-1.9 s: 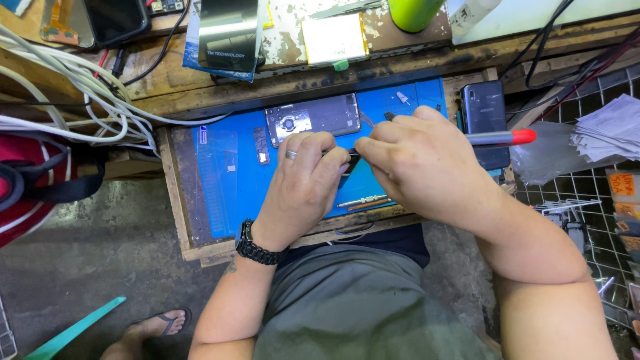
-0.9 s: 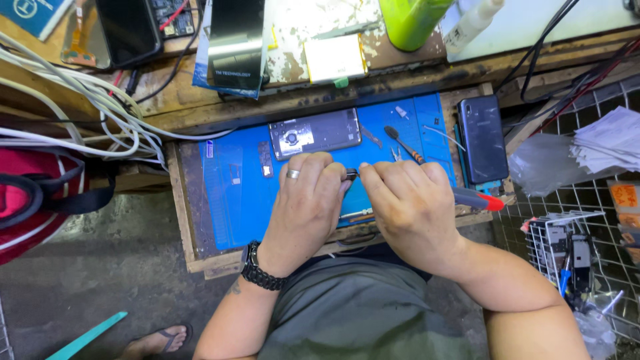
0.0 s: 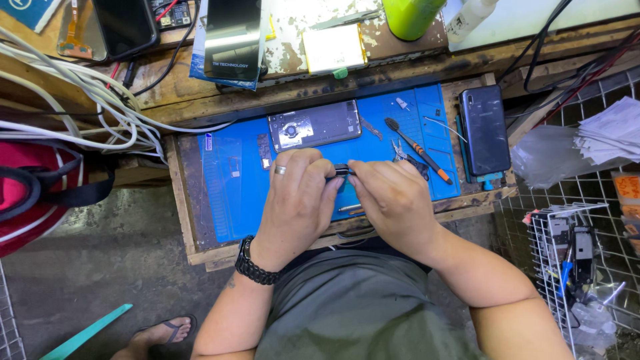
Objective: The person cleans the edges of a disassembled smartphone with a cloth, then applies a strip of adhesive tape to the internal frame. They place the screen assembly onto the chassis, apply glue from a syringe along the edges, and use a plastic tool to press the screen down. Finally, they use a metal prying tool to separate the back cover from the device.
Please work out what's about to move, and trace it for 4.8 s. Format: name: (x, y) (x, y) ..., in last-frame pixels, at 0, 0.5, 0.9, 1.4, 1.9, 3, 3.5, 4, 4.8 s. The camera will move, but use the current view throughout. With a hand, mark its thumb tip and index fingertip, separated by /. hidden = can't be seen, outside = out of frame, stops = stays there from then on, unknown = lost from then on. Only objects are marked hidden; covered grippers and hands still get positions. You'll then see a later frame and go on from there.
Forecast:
gray utility knife with red end: hidden hidden hidden hidden (430, 193) (428, 120) (445, 154) stops
phone screen panel with gold flex cable: (340, 180) (300, 183) (293, 181) (290, 182) (288, 178) (307, 188) (306, 187) (291, 176) (254, 186)
black and silver phone midframe: (341, 169) (305, 169) (312, 171) (314, 180) (311, 181) (318, 188) (318, 187) (327, 171) (342, 168)
left hand: (338, 184)/(331, 170) (319, 168)/(295, 172) (309, 169)/(284, 173) (308, 173)/(275, 175) (302, 170)/(267, 173) (339, 192)/(294, 161) (336, 199)/(299, 147) (290, 170)/(282, 145) (235, 165)/(220, 152)
right hand: (352, 182)/(351, 166) (334, 192)/(328, 168) (336, 199)/(329, 175) (335, 203)/(326, 188) (337, 197)/(324, 182) (424, 134)/(432, 110) (339, 195)/(324, 162) (346, 167)/(338, 143) (365, 143)/(362, 128)

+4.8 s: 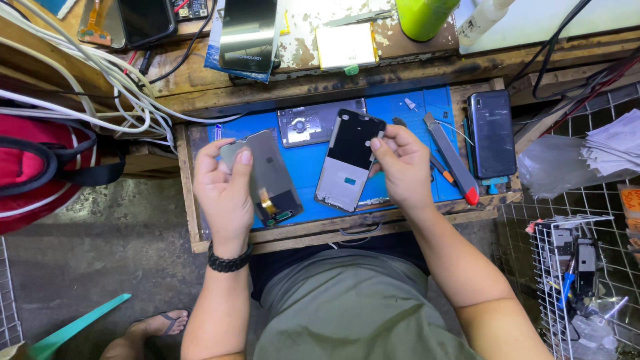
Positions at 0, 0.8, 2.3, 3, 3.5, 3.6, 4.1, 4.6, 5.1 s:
phone screen panel with gold flex cable: (262, 178) (231, 176) (322, 176) (309, 187) (301, 209) (304, 212) (324, 225) (320, 236) (320, 237)
black and silver phone midframe: (350, 161) (343, 174) (336, 184) stops
small translucent squeeze bottle: (482, 20) (482, 20) (482, 20) (482, 20) (482, 20) (489, 18) (423, 130) (386, 181) (382, 182)
left hand: (245, 155)/(231, 142) (190, 178)/(178, 186) (297, 170)/(278, 161) (294, 174)/(280, 162) (294, 190)/(291, 179) (296, 191)/(292, 180) (318, 211)/(315, 203) (324, 217)/(327, 208) (326, 216)/(328, 207)
right hand: (372, 142)/(371, 128) (367, 182)/(391, 161) (362, 198)/(360, 185) (350, 215)/(347, 205) (478, 50)/(520, 25) (474, 30)/(516, 2) (432, 137)/(444, 106) (396, 189)/(382, 173) (393, 190)/(379, 176)

